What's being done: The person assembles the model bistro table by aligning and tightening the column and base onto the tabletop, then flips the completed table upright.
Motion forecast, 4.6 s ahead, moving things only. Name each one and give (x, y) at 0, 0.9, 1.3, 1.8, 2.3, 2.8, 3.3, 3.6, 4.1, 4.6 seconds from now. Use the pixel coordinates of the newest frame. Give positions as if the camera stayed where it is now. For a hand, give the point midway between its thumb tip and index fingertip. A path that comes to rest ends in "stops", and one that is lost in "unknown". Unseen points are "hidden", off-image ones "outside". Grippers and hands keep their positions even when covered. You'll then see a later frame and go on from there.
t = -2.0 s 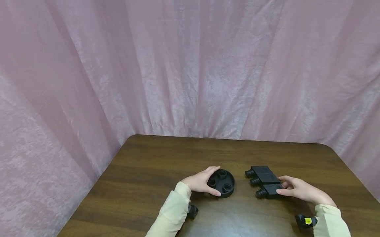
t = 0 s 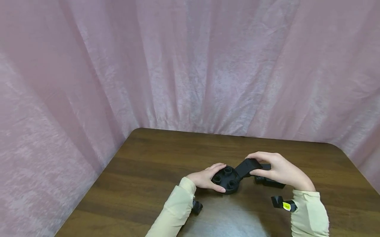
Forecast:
black square leg with threaded end: (246, 168) (239, 174) (236, 175) (231, 178) stops
right hand: (246, 166) (238, 171) (236, 172) (234, 171) (234, 172) (235, 175) (231, 174) (227, 170) (230, 173) (231, 171)

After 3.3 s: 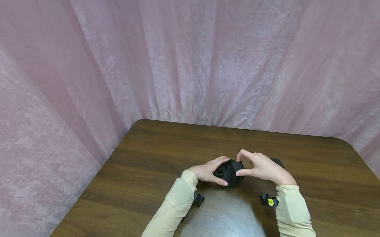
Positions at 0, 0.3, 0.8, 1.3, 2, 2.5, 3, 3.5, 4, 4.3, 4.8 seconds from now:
right hand: (235, 168) (231, 164) (234, 167) (236, 165) (238, 167) (240, 164) (242, 171) (235, 173) (236, 174) (234, 172) (232, 169)

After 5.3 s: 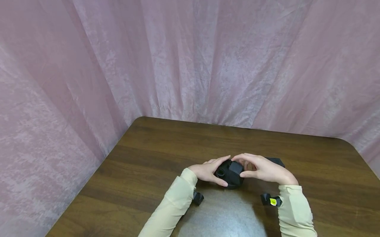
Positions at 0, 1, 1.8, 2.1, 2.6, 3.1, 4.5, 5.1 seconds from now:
black square leg with threaded end: hidden hidden hidden hidden hidden hidden (273, 172) (252, 158)
right hand: (234, 167) (241, 171) (242, 172) (241, 173) (240, 173) (256, 166) (275, 167) (251, 155)

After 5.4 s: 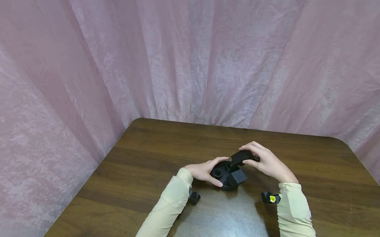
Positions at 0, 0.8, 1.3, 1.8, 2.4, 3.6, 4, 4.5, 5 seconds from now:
black square leg with threaded end: (240, 158) (236, 161) (234, 162) (228, 159) (228, 159) (233, 164) (230, 164) stops
right hand: (239, 156) (238, 158) (236, 158) (231, 156) (226, 156) (234, 162) (230, 160) (228, 161) (227, 158)

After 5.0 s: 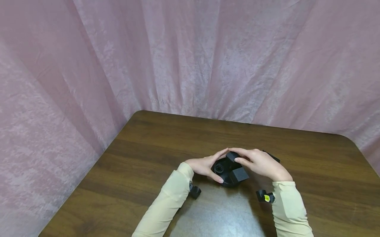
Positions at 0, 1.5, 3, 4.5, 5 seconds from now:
round black tabletop with three sockets: (226, 172) (226, 173) hidden (227, 162) (232, 165)
black square leg with threaded end: (238, 176) (238, 177) hidden (239, 162) (245, 163)
black square leg with threaded end: (232, 159) (234, 156) (236, 156) (231, 146) (230, 148)
black square leg with threaded end: (268, 157) (268, 157) (268, 157) (266, 151) (253, 149)
right hand: (230, 154) (235, 147) (232, 151) (267, 151) (252, 147)

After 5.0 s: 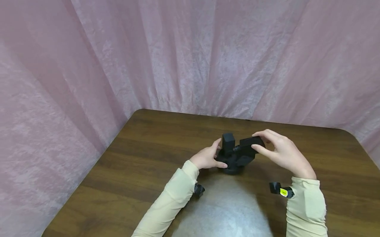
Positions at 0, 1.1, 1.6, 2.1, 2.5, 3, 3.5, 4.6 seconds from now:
black square leg with threaded end: (244, 159) hidden hidden (244, 143) (245, 144) (245, 143) (247, 142) hidden
black square leg with threaded end: (250, 144) (238, 158) (240, 159) (239, 157) (239, 160) (236, 161) (234, 157) (238, 159)
left hand: (222, 152) (220, 164) (221, 165) (224, 164) stops
right hand: (250, 142) (232, 158) (234, 159) (237, 157) (235, 161) (234, 160) (226, 156) (236, 149)

